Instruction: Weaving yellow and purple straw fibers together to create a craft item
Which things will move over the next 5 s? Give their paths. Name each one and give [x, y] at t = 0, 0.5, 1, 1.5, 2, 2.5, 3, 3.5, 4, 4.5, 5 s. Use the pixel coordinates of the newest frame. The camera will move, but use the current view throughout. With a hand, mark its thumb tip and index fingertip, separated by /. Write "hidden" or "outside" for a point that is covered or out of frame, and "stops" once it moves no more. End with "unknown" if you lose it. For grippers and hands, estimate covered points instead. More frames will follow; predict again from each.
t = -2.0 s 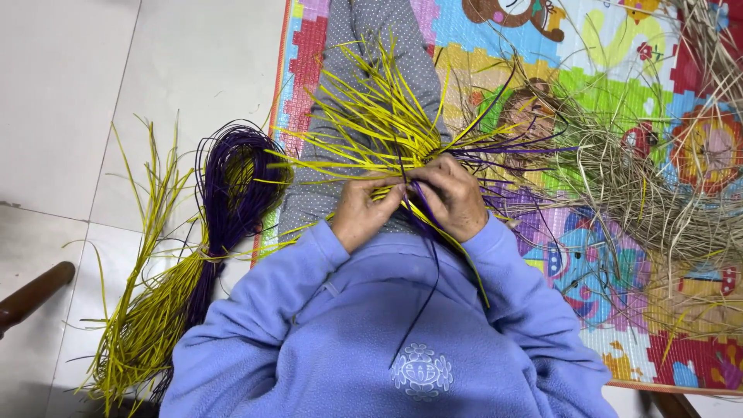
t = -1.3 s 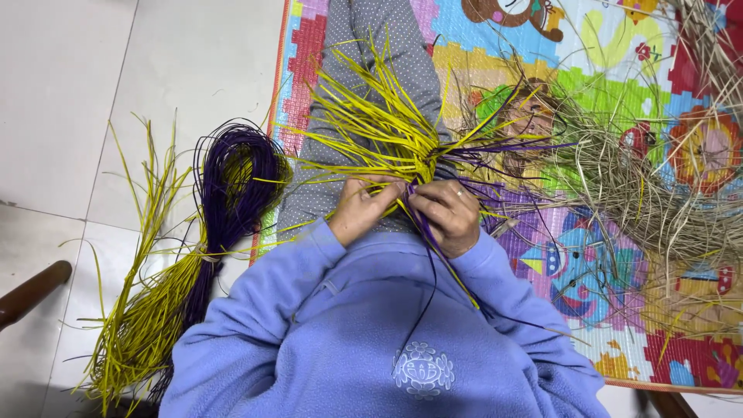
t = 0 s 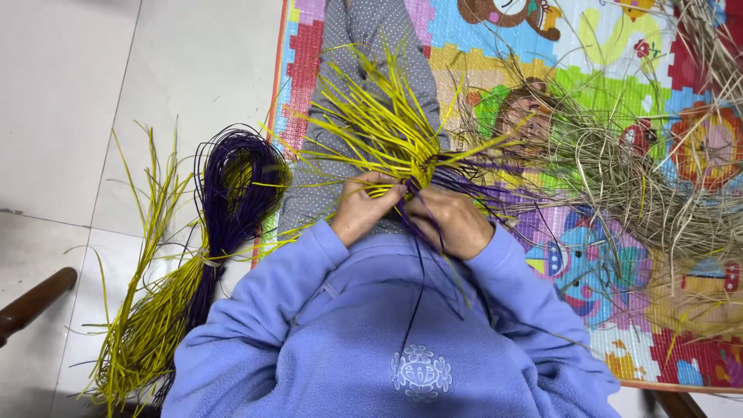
yellow and purple woven straw piece: [417, 175] [413, 173] [407, 172] [412, 171] [409, 172] [410, 175] [413, 172] [415, 175] [411, 171] [401, 171] [396, 172]
left hand: [402, 192]/[398, 187] [401, 187]/[394, 178] [399, 185]/[403, 178] [395, 183]/[391, 177] [391, 187]/[395, 186] [393, 187]/[400, 187] [396, 187]/[404, 189] [406, 194]/[401, 193] [248, 130]/[252, 126] [382, 196]/[381, 185] [376, 179]/[370, 199]
right hand: [412, 215]/[410, 217] [421, 198]/[417, 193] [406, 182]/[401, 171] [410, 199]/[403, 195] [413, 196]/[408, 181] [405, 192]/[401, 174] [405, 204]/[403, 197] [408, 166]/[407, 164] [406, 222]/[421, 196] [399, 224]/[402, 195] [406, 228]/[403, 199]

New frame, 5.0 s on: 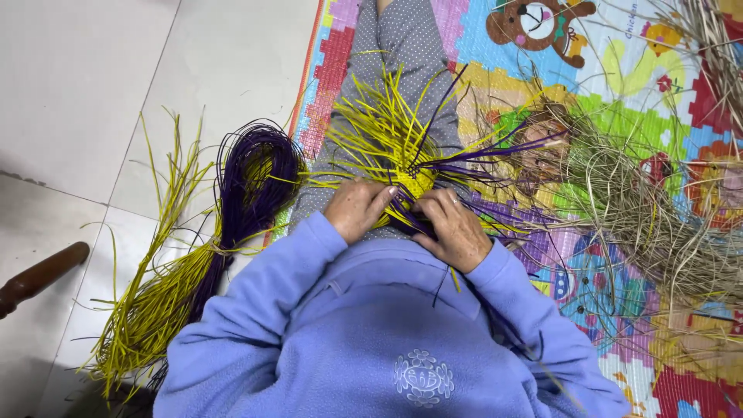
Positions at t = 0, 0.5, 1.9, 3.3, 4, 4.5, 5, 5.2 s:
left hand: [392, 186]/[384, 205] [392, 188]/[388, 182] [385, 191]/[385, 190] [377, 175]/[385, 177] [385, 187]/[393, 192] [387, 191]/[387, 194] [382, 186]/[391, 189] [381, 185]/[387, 191]
right hand: [416, 237]/[416, 207] [478, 265]/[462, 229] [381, 223]/[373, 212] [404, 195]/[406, 185] [430, 153]/[424, 152] [394, 184]/[392, 179] [396, 185]/[399, 177] [398, 196]/[394, 192]

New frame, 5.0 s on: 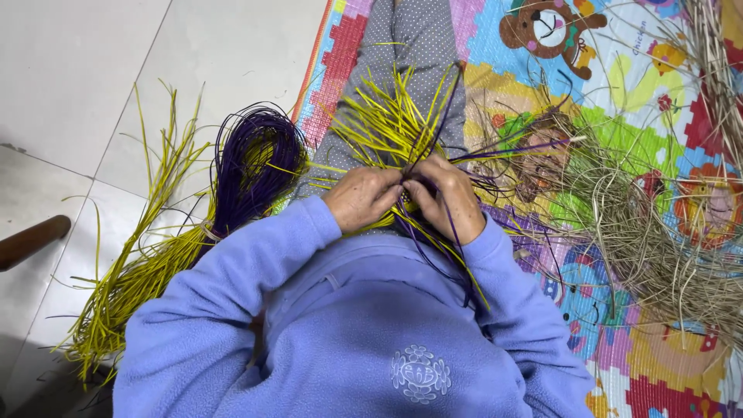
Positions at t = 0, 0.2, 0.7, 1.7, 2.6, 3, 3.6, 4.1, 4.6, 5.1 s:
left hand: [393, 186]/[400, 190] [392, 185]/[396, 192] [399, 192]/[390, 196] [407, 193]/[412, 186] [393, 202]/[393, 201] [377, 182]/[388, 185] [377, 185]/[388, 188] [390, 190]/[394, 193] [390, 187]/[398, 188] [399, 190]/[396, 193]
right hand: [408, 187]/[411, 178] [409, 198]/[406, 193] [408, 167]/[406, 167] [417, 193]/[413, 179] [339, 257]/[339, 255] [413, 200]/[420, 193] [404, 206]/[404, 182] [406, 192]/[403, 188] [405, 196]/[401, 195] [407, 174]/[404, 169]

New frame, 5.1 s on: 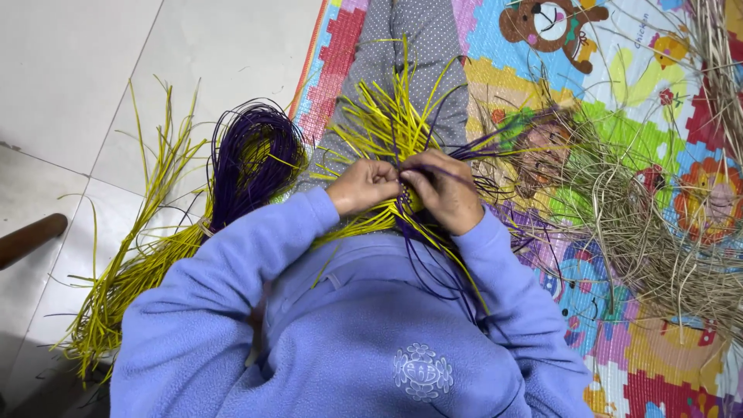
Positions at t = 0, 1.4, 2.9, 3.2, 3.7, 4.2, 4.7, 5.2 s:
yellow and purple woven straw piece: [410, 186] [415, 186] [420, 191] [425, 189] [415, 191] stops
right hand: [407, 174]/[404, 169] [411, 203]/[410, 201] [437, 193]/[437, 188] [389, 220]/[379, 213] [427, 212]/[435, 198] [409, 198]/[402, 185] [405, 187]/[404, 185] [407, 188]/[408, 187]

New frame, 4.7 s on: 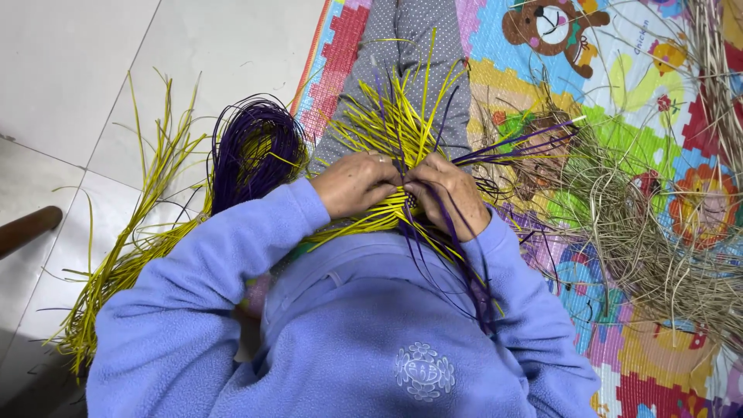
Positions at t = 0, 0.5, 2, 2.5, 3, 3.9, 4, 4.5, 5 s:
right hand: [408, 185]/[407, 183] [410, 186]/[411, 185] [410, 185]/[412, 181] [427, 203]/[431, 191] [412, 209]/[405, 211] [415, 188]/[411, 185] [414, 196]/[412, 192] [417, 181]/[417, 177] [416, 201]/[413, 199]

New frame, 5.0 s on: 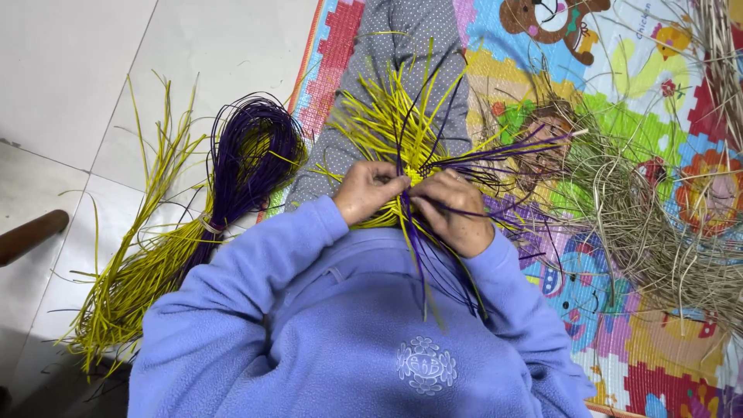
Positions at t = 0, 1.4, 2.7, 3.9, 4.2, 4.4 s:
left hand: [400, 182]/[401, 186] [409, 194]/[407, 186] [401, 180]/[401, 185] [396, 192]/[399, 193] stops
right hand: [415, 198]/[412, 197] [425, 186]/[415, 177] [432, 198]/[426, 180] [404, 192]/[404, 179] [408, 189]/[412, 184] [409, 202]/[406, 199]

